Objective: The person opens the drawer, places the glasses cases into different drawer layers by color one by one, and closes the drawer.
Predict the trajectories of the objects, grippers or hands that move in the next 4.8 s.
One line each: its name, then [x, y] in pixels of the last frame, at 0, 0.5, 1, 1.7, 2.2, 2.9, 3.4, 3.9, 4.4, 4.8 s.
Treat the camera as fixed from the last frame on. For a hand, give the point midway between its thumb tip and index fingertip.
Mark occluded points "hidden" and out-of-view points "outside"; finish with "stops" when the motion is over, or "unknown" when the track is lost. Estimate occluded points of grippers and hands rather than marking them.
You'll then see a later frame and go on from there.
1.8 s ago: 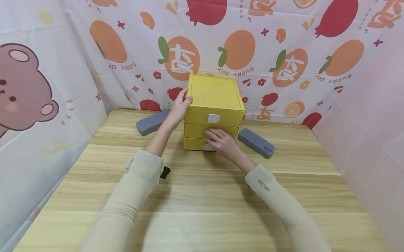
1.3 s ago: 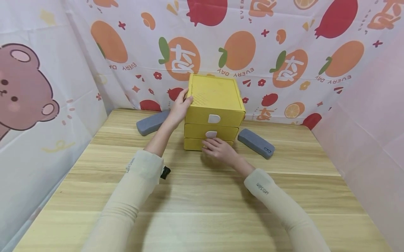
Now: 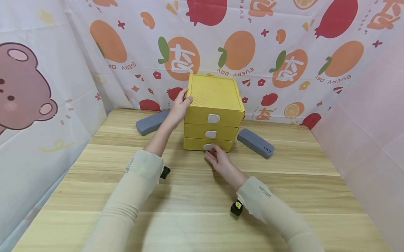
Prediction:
yellow drawer with white pull tab: [208, 145] [208, 145] [208, 146] [208, 148] [208, 153] [208, 158] [208, 163] [208, 165] [208, 168] [209, 169]

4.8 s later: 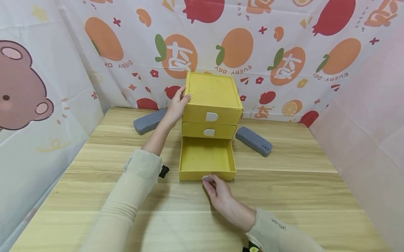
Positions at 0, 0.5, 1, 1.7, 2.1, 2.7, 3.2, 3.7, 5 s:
gray glasses case: [254, 141] [254, 141] [254, 141] [254, 141] [254, 141] [254, 142] [254, 143] [254, 143] [240, 152]
right hand: [198, 176] [198, 177] [191, 181] [232, 119] [243, 130] [240, 139] [241, 141] [242, 143] [231, 156]

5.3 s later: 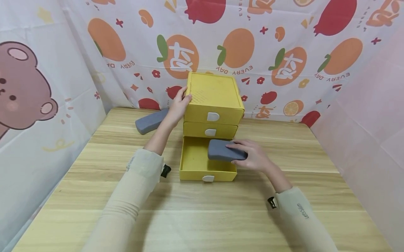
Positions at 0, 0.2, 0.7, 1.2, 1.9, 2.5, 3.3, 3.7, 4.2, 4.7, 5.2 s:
gray glasses case: [227, 150] [219, 150] [207, 149] [205, 152] [206, 153] [206, 148] stops
right hand: [219, 155] [211, 154] [197, 153] [193, 155] [195, 156] [195, 151] [210, 130] [229, 93] [225, 97] unknown

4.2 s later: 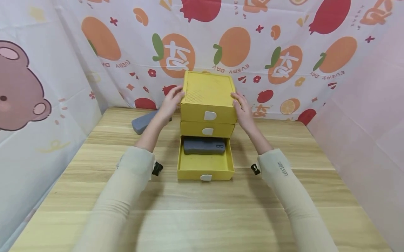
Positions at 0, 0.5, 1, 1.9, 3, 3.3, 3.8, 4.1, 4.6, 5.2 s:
gray glasses case: [150, 121] [150, 121] [152, 121] [157, 132] [157, 137] [158, 138] [157, 139] [157, 138] [157, 141] [179, 148]

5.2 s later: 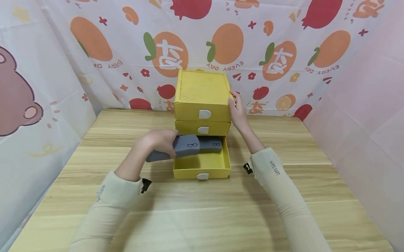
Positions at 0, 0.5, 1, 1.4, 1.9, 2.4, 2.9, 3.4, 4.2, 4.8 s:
gray glasses case: [173, 148] [197, 151] [202, 158] stops
left hand: [166, 149] [189, 151] [195, 155] [197, 157] [195, 158] [196, 159] [213, 172] [207, 191] [194, 174] [195, 168]

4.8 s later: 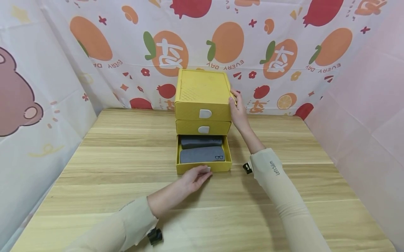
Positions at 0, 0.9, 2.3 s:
yellow drawer with white pull tab: [204, 164] [202, 148] hidden
left hand: [196, 167] [195, 148] unknown

